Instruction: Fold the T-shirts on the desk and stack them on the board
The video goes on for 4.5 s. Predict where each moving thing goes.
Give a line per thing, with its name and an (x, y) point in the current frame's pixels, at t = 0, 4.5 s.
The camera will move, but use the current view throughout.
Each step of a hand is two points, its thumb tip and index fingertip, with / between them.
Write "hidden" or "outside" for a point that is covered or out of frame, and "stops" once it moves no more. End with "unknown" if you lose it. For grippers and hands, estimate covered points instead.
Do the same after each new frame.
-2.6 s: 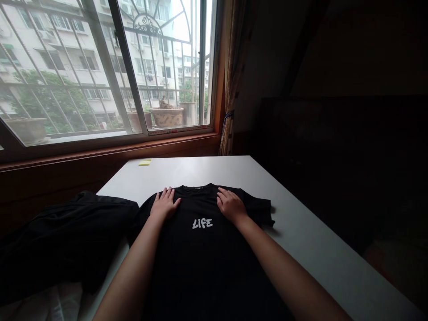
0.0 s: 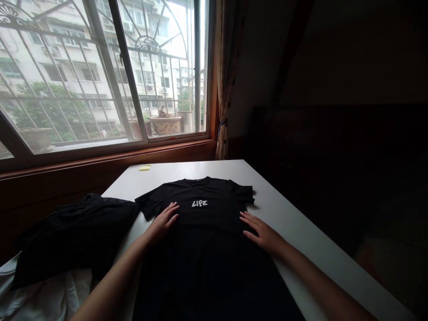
black T-shirt with white LIFE print: (202, 236) (204, 253)
left hand: (177, 216)/(179, 207) outside
right hand: (243, 232)/(239, 217) outside/(285, 314)

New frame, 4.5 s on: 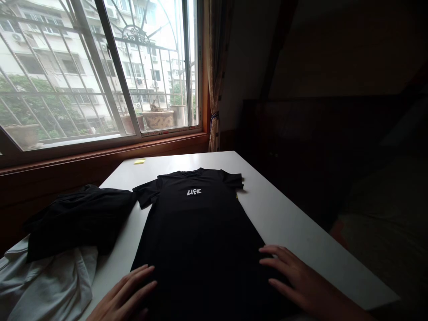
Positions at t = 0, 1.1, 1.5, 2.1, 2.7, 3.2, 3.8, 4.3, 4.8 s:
black T-shirt with white LIFE print: (197, 226) (195, 218) (195, 217) (196, 217) (195, 219) stops
left hand: (146, 307)/(158, 283) (164, 224)/(163, 210) (163, 216)/(163, 204) (154, 250)/(162, 232) (162, 305)/(171, 294) (165, 283)/(168, 293) (161, 281)/(167, 288) (159, 277)/(164, 285) (163, 283)/(166, 295)
right hand: (273, 283)/(261, 266) (235, 220)/(232, 207) (231, 213)/(229, 201) (247, 243)/(241, 224) (244, 304)/(229, 276) (269, 290)/(259, 278) (265, 285)/(256, 273) (272, 282)/(273, 280) (289, 274)/(278, 275)

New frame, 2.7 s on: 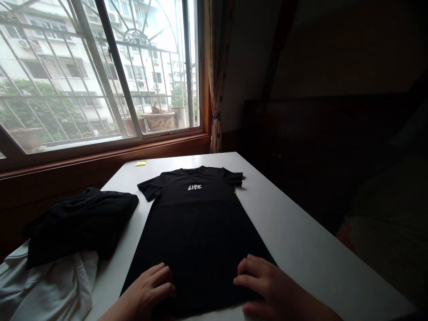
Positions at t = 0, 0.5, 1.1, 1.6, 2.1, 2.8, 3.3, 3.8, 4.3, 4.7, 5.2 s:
left hand: (163, 314)/(173, 303) (166, 291)/(169, 302) (162, 289)/(169, 297) (160, 285)/(166, 293) (165, 292)/(168, 304) (183, 271)/(188, 277) (253, 244)/(257, 243) (262, 237)/(256, 238) (264, 232)/(258, 234) (261, 238)/(258, 239) (264, 237)/(258, 238)
right hand: (249, 314)/(233, 284) (276, 299)/(265, 287) (271, 294)/(262, 281) (279, 290)/(280, 289) (297, 282)/(285, 283) (298, 284)/(289, 286) (299, 287)/(290, 291) (300, 288)/(291, 293) (299, 290)/(289, 293) (299, 291)/(290, 294) (289, 280)/(289, 288)

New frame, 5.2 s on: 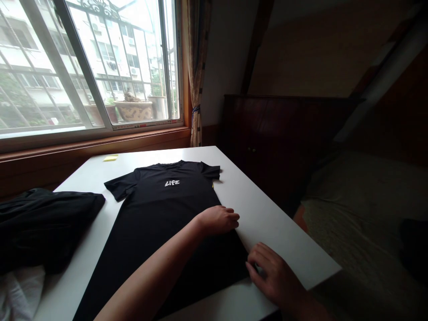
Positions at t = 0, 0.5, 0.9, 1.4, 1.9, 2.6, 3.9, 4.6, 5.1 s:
left hand: (234, 226)/(229, 228) (234, 223)/(230, 225) (234, 224)/(230, 227) (232, 226)/(233, 224) (231, 225)/(228, 228) (236, 222)/(234, 223) (232, 222)/(237, 223) (238, 232)/(240, 233) (240, 232)/(242, 234)
right hand: (252, 262)/(251, 269) (253, 261)/(252, 265) (258, 263)/(255, 270) (258, 272)/(252, 276) (262, 268)/(257, 273) (260, 252)/(258, 257) (256, 252)/(256, 256) (263, 265)/(252, 263) (266, 265)/(261, 267)

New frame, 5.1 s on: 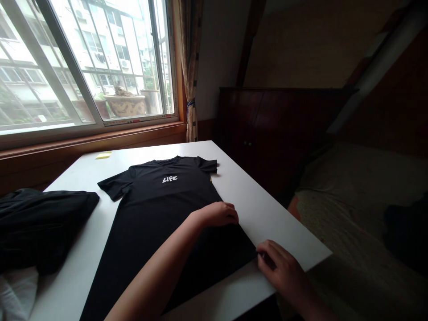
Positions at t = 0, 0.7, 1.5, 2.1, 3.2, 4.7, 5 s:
left hand: (237, 223)/(238, 226) (237, 226)/(238, 226) (241, 232)/(244, 233) (243, 234)/(242, 233) (247, 236)/(248, 221) (228, 224)/(230, 209) (234, 237)/(238, 220)
right hand: (262, 254)/(257, 256) (247, 243)/(245, 243) (258, 258)/(251, 249) (261, 250)/(252, 247) (259, 249)/(257, 252) (257, 259)/(257, 264) (257, 259)/(257, 264)

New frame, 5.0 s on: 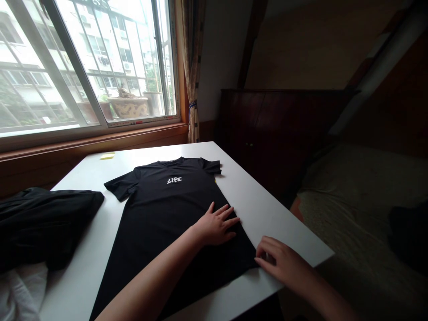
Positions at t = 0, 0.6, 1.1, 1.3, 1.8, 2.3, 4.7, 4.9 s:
black T-shirt with white LIFE print: (174, 216) (175, 217) (174, 218) (174, 218) (176, 218) (178, 220) (186, 271) (186, 271)
left hand: (237, 236)/(241, 220) (237, 292)/(246, 262) outside/(247, 314) (176, 253)/(186, 235) (160, 254)/(164, 229) (164, 279)/(169, 248) unknown
right hand: (260, 257)/(260, 263) (262, 259)/(263, 262) (242, 224)/(236, 223) (244, 222)/(238, 221) (201, 206)/(203, 193) (204, 215)/(202, 200) (214, 211)/(208, 207) (215, 192)/(213, 187)

